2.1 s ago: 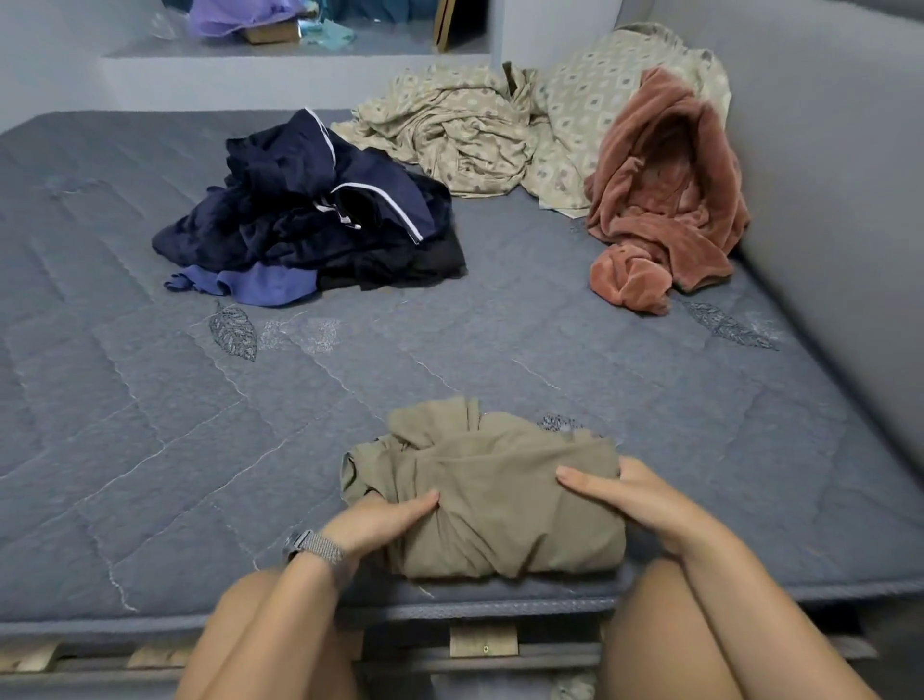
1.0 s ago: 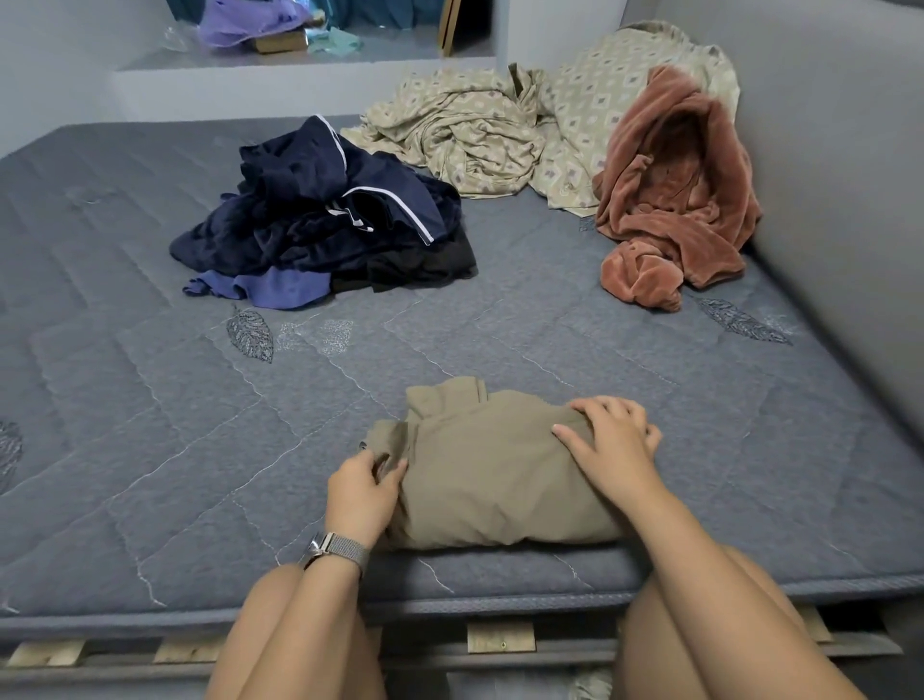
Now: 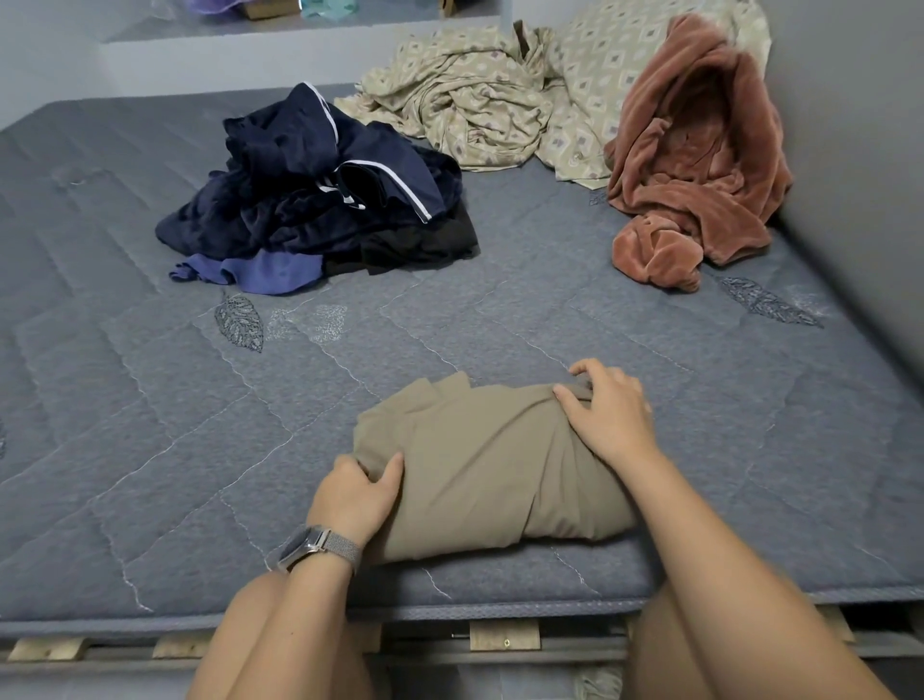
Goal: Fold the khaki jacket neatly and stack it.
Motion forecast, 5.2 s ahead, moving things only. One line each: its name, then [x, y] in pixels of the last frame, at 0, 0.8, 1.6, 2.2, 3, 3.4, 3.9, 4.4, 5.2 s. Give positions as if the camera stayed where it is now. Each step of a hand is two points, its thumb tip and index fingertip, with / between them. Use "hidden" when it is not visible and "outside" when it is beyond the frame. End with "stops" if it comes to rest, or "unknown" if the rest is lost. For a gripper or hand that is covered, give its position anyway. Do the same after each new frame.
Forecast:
khaki jacket: [484, 466] [478, 477] [201, 403] outside outside outside outside outside outside
left hand: [399, 450]/[371, 483] [424, 489]/[341, 513] [38, 419]/[84, 427] outside outside outside outside outside outside
right hand: [556, 385]/[573, 377] [555, 449]/[565, 463] [260, 324]/[280, 352] outside outside outside outside outside outside

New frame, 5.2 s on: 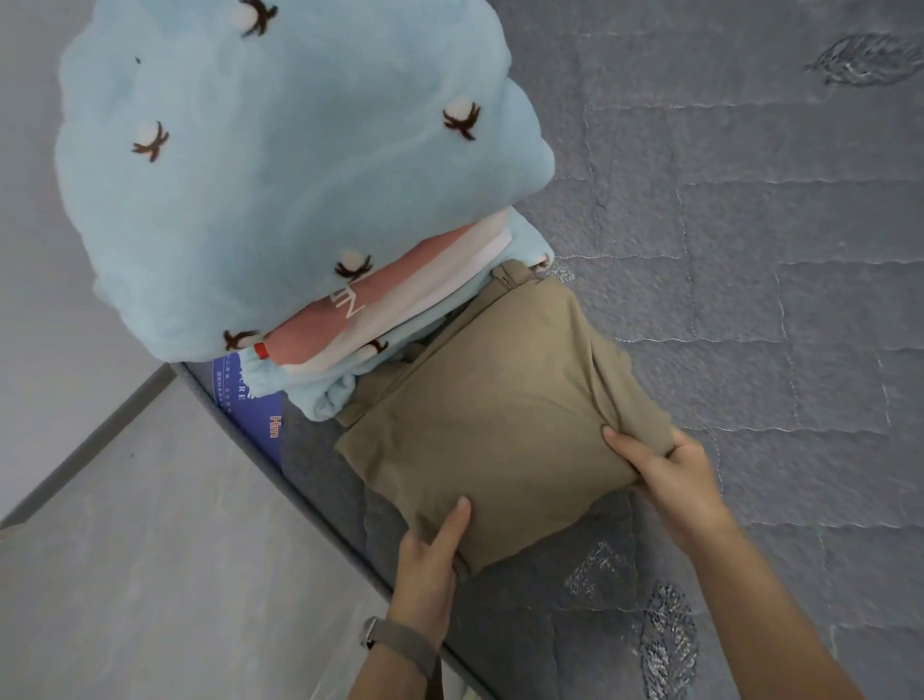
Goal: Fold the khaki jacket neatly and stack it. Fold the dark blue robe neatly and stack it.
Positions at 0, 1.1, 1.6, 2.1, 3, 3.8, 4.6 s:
khaki jacket: [498, 426] [509, 429] [527, 423] stops
left hand: [473, 492]/[462, 479] [536, 494]/[485, 393] [785, 575]/[792, 558] [804, 572]/[819, 562] unknown
right hand: [596, 420]/[602, 415] [538, 380]/[537, 343] outside outside unknown

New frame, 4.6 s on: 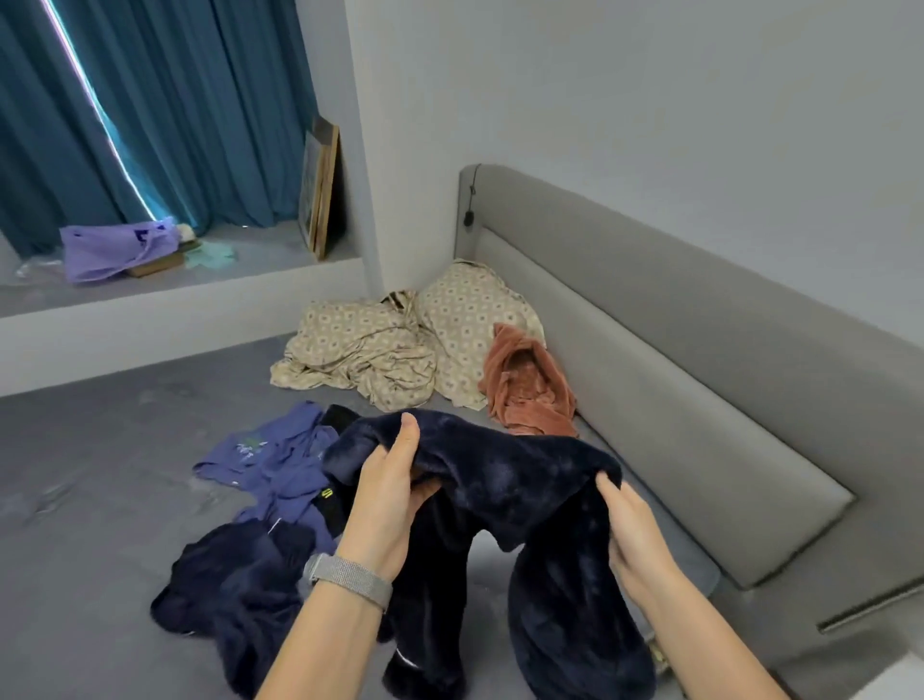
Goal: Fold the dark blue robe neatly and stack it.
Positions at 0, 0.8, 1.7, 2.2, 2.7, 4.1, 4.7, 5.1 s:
dark blue velvet robe: [498, 527] [461, 529] [484, 475] [429, 437] [437, 452] [457, 466] [445, 449] [441, 495]
left hand: [415, 413]/[441, 415] [450, 429]/[466, 428] [527, 315]/[520, 303] [452, 271]/[447, 265] [388, 386]/[384, 372] [448, 557]/[445, 546] [440, 486]/[438, 510] [413, 499]/[386, 510]
right hand: [587, 468]/[570, 463] [483, 431]/[459, 405] [542, 352]/[541, 323] [541, 359]/[541, 371] [543, 320]/[537, 318] [603, 461]/[601, 454] [722, 368]/[711, 362] [595, 403]/[599, 408]

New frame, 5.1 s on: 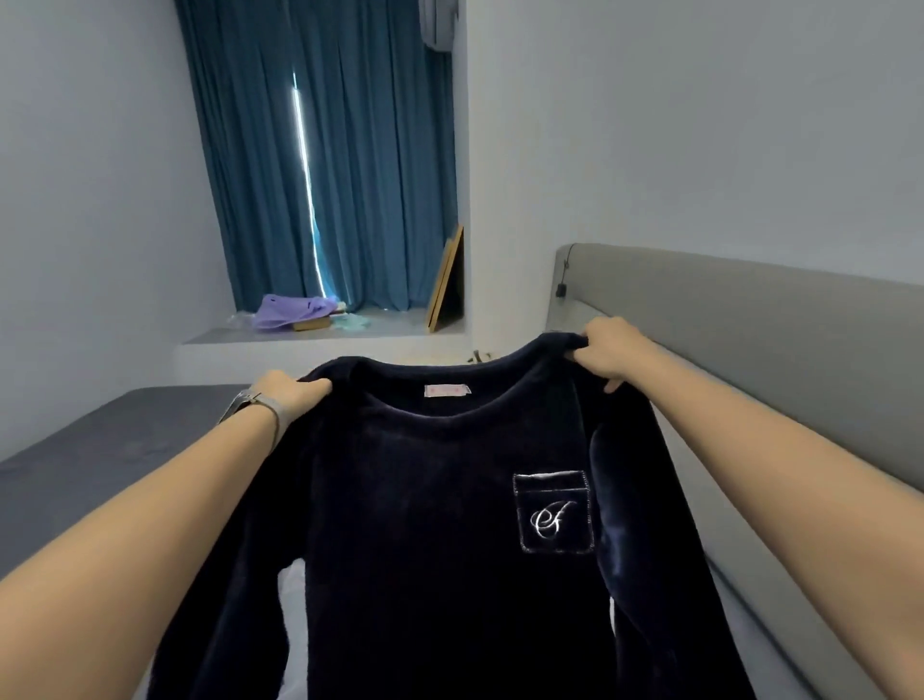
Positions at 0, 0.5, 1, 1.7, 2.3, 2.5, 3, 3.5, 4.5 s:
dark blue velvet robe: [455, 534] [445, 525] [454, 581] [466, 608] [470, 629] [453, 624] [444, 639] [433, 649] [444, 624]
left hand: [334, 383]/[315, 403] [381, 424]/[370, 427] [420, 507]/[413, 490] [429, 617]/[434, 595] outside [495, 651]/[508, 670] outside [496, 688]/[484, 673] [498, 649]/[497, 647]
right hand: [576, 349]/[584, 361] [524, 421]/[531, 422] [500, 495]/[512, 485] [510, 587]/[511, 576] [605, 618]/[608, 615] [518, 599]/[507, 569] [513, 697]/[503, 672] [488, 591]/[484, 612] [512, 517]/[516, 520]

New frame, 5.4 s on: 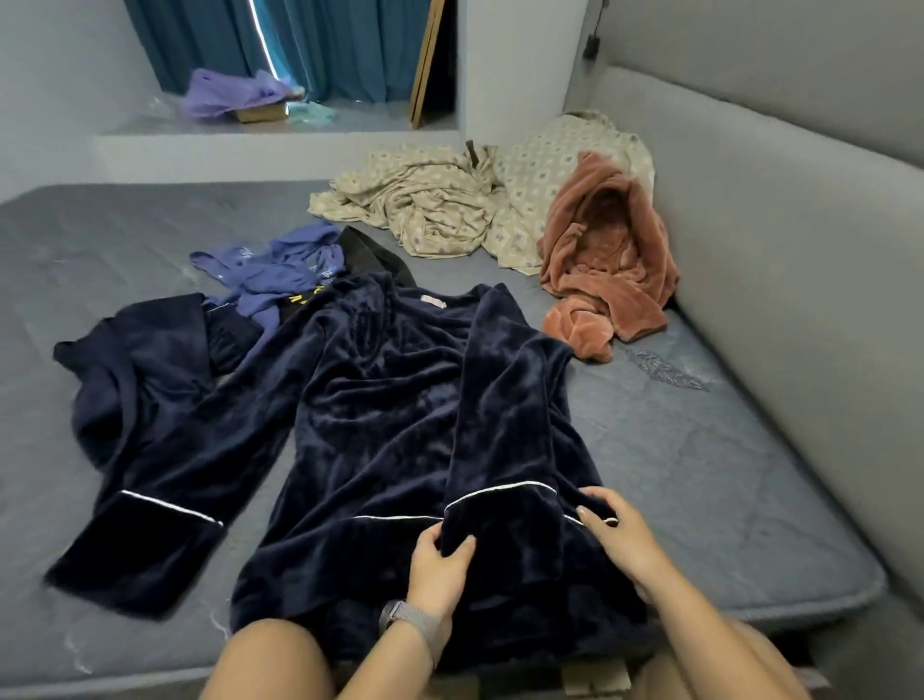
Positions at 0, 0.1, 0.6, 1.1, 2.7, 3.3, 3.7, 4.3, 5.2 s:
dark blue velvet robe: [426, 462] [432, 461] [444, 470] [445, 472] [401, 492] [372, 479] [374, 476] [401, 451] [428, 429]
left hand: [475, 542]/[462, 527] [483, 554]/[476, 540] [551, 571]/[557, 581] [545, 601]/[535, 602] [270, 639]/[257, 662] [156, 526]/[136, 511] [269, 623]/[320, 587] [329, 585]/[342, 575] [321, 439]/[325, 385]
right hand: [576, 517]/[573, 498] [580, 548]/[585, 518] [627, 559]/[606, 608] [606, 583]/[634, 555] [566, 583]/[594, 510] [350, 477]/[356, 448] [251, 454]/[294, 446] [366, 466]/[375, 421] [369, 294]/[379, 301]

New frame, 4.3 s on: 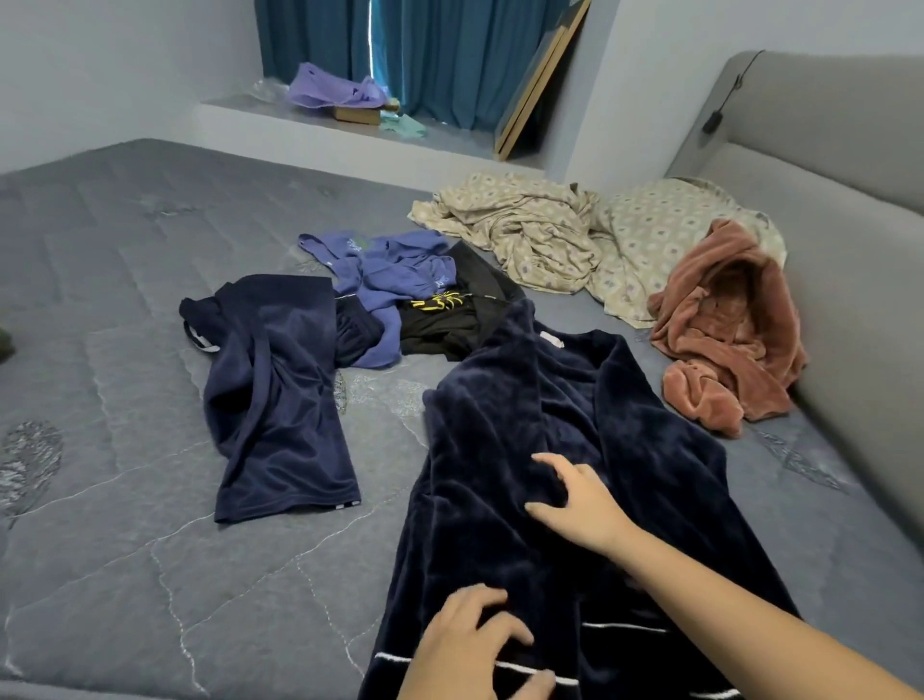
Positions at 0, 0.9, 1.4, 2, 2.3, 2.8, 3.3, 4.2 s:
dark blue velvet robe: [570, 498] [569, 474] [569, 479] [573, 509] [589, 533] [611, 549] [559, 476] [576, 512]
left hand: [537, 650]/[540, 638] [475, 464]/[495, 407] [487, 477]/[470, 447] [500, 590]/[464, 588] [498, 619]/[418, 585] outside/[472, 671] [516, 377]/[493, 339] [444, 418]/[470, 411]
right hand: [525, 505]/[530, 456] [515, 316]/[515, 326] [483, 423]/[481, 398] [691, 572]/[699, 522] [749, 652]/[759, 649] [795, 647]/[789, 651] [643, 387]/[657, 363] [696, 432]/[659, 427]

